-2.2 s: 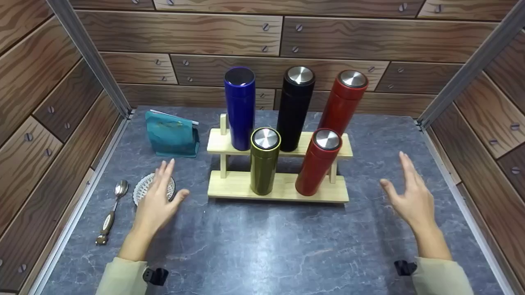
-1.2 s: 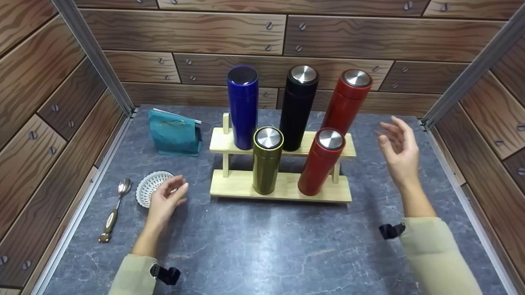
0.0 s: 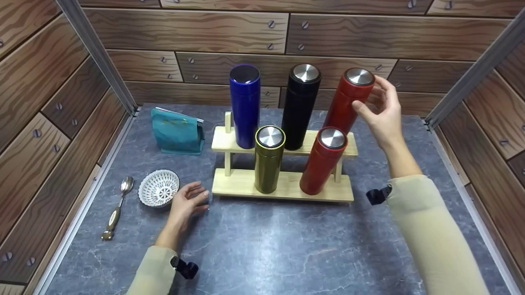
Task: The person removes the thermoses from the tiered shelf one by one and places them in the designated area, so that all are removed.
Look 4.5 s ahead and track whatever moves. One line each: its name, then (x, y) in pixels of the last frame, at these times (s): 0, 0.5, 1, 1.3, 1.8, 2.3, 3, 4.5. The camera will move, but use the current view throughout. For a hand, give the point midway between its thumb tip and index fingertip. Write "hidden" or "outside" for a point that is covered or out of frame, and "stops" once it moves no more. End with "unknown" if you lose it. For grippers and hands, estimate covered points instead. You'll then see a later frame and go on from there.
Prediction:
red thermos with silver lid: (347, 103) (346, 103) (345, 104) (350, 106) (378, 111) (400, 119) (390, 141) (375, 150)
left hand: (214, 191) (219, 190) (222, 189) stops
right hand: (367, 96) (359, 93) (359, 94) (364, 94) (397, 94) (423, 103) (408, 126) (396, 142)

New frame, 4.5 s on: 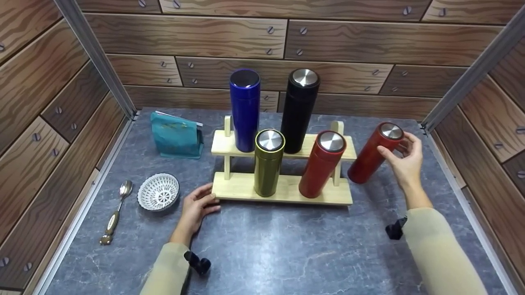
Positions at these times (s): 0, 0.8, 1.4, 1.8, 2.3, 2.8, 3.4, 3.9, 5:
black thermos with silver lid: (299, 111) (299, 111) (299, 111) (299, 111) (299, 111) (299, 111) (299, 111) (298, 112) (323, 109)
right hand: (393, 145) (415, 144) (412, 133) (403, 119) (374, 110) (348, 96) (324, 91) (311, 90) (337, 87)

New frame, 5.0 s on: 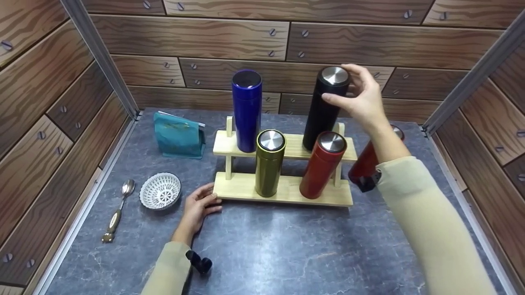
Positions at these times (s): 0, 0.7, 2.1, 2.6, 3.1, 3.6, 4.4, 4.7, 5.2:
black thermos with silver lid: (324, 110) (351, 113) (389, 141) (401, 153) (410, 159) (418, 161) (406, 160) (403, 159) (401, 159)
right hand: (338, 88) (367, 95) (413, 121) (424, 134) (433, 140) (441, 142) (427, 144) (424, 144) (420, 144)

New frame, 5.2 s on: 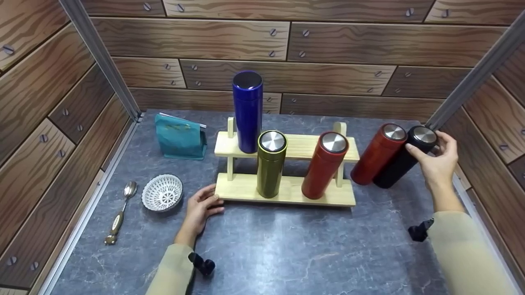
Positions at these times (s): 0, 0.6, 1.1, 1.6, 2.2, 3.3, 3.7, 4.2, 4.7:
right hand: (423, 143) (426, 143) (440, 144) (449, 134) (428, 117) (355, 96) (326, 94) (292, 89) (270, 87)

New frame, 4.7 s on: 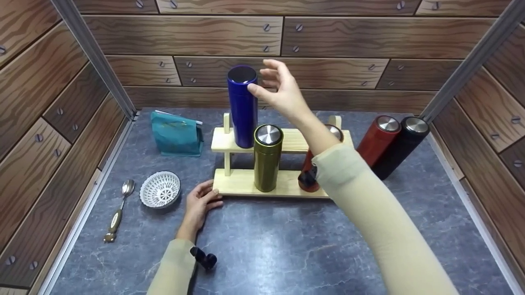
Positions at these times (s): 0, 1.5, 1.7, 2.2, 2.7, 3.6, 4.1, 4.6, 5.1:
blue thermos with dark lid: (243, 107) (267, 103) (273, 103) (292, 103) (309, 104) (341, 107) (358, 119) (375, 132) (398, 137)
right hand: (264, 81) (275, 83) (282, 83) (302, 81) (322, 82) (357, 90) (377, 99) (397, 111) (421, 120)

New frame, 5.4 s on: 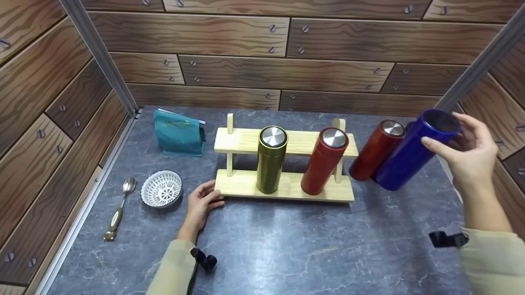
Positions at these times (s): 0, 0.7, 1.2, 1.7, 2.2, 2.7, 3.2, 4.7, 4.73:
blue thermos with dark lid: (414, 151) (439, 164) (443, 164) (441, 158) (434, 159) (432, 158) (440, 151) stops
right hand: (440, 134) (462, 146) (464, 149) (459, 145) (450, 143) (447, 144) (445, 156) (413, 163) (412, 163)

